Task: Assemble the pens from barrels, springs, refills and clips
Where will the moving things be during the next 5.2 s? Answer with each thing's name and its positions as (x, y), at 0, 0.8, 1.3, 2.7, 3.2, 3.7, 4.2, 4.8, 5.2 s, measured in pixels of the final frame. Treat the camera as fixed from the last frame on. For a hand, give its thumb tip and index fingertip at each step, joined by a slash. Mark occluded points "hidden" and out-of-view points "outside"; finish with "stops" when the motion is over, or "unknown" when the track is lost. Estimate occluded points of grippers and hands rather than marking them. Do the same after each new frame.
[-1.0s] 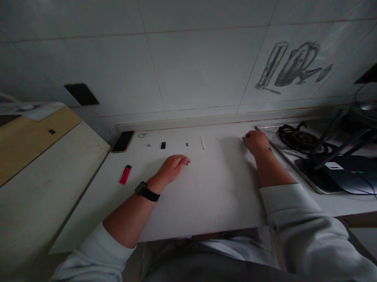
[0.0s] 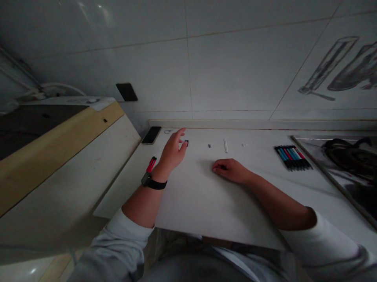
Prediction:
red pen barrel: (153, 164) (154, 166) (155, 166) (207, 156) (207, 156) (203, 152) (204, 155) (207, 159) (210, 160)
tiny white plastic pen part: (243, 145) (243, 145) (243, 145) (243, 145) (243, 145) (245, 144) (247, 142) (216, 157) hidden
right hand: (214, 170)/(214, 172) (214, 170)/(214, 173) (214, 171)/(213, 173) (212, 166)/(211, 166) (212, 166)/(211, 168) (252, 143)/(250, 139) (250, 140)/(248, 138) (216, 157)/(216, 157) (214, 160)/(213, 160)

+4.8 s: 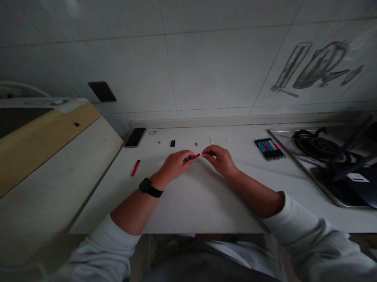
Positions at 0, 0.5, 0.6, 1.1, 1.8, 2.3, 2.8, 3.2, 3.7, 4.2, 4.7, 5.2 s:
red pen barrel: (194, 157) (197, 158) (198, 159) (209, 148) (221, 153) (220, 165) (236, 166) stops
black pen grip section: (174, 143) (174, 143) (174, 143) (174, 143) (174, 143) (174, 143) (174, 143) (174, 143) (176, 144) (184, 142) (205, 149) (203, 152)
small silver pen tip: (160, 143) (160, 143) (160, 143) (160, 143) (160, 143) (160, 143) hidden hidden hidden hidden (191, 144) (193, 152)
left hand: (195, 161)/(196, 158) (195, 163)/(197, 160) (196, 164)/(198, 160) (194, 162)/(194, 158) (191, 162)/(192, 160) (191, 162)/(192, 161) (162, 147)/(160, 138) (164, 149)/(161, 142) (163, 148)/(164, 147) (165, 149)/(166, 150) (190, 143)/(189, 143) (193, 154)/(193, 152)
right hand: (202, 155)/(203, 154) (200, 158)/(200, 157) (199, 160)/(199, 157) (213, 143)/(214, 142) (219, 155)/(217, 156) (221, 166)/(218, 166) (207, 153)/(205, 153) (185, 150)/(180, 143) (181, 144)/(177, 144) (186, 144)/(184, 143) (205, 150)/(206, 148) (205, 156)/(205, 152)

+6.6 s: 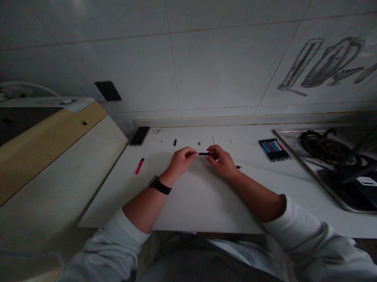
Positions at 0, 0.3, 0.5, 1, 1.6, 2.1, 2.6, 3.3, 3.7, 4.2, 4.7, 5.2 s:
black pen grip section: (204, 154) (204, 154) (203, 154) (203, 154) (203, 155) (202, 156) (194, 147) (194, 147) (194, 148) (195, 148) (196, 149) (201, 153)
small metal spring: (200, 143) (200, 143) (200, 143) (200, 143) (200, 143) (200, 143) (200, 143) (200, 143) (202, 144) (203, 146) (205, 149) (208, 152)
right hand: (207, 156)/(207, 152) (206, 158)/(206, 154) (206, 157)/(206, 155) (207, 157)/(205, 156) (207, 155)/(208, 160) (205, 156)/(205, 157) (206, 142)/(202, 144) (204, 144)/(201, 143) (205, 144)/(203, 145) (207, 148)/(207, 148) (206, 156)/(206, 153) (209, 152)/(209, 151)

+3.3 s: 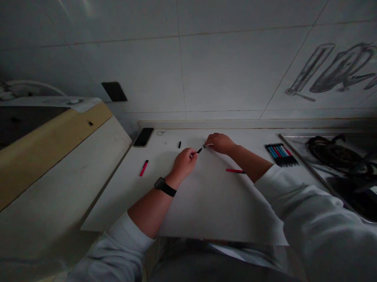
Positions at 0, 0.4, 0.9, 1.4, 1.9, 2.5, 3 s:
black pen grip section: (200, 150) (199, 151) (200, 151) (201, 152) (207, 157) stops
small metal spring: (205, 146) (207, 147) (209, 150) (211, 153) (215, 157) (214, 156) hidden
left hand: (196, 155)/(197, 155) (196, 155)/(197, 155) (197, 156)/(197, 155) (197, 156)/(198, 155) (203, 160)/(203, 159) (204, 160)/(205, 159) (206, 163)/(207, 160)
right hand: (209, 147)/(205, 146) (209, 147)/(207, 148) (212, 151)/(212, 151) (211, 160)/(211, 157) (215, 156)/(215, 155) (212, 156)/(212, 155) (229, 145)/(226, 143)

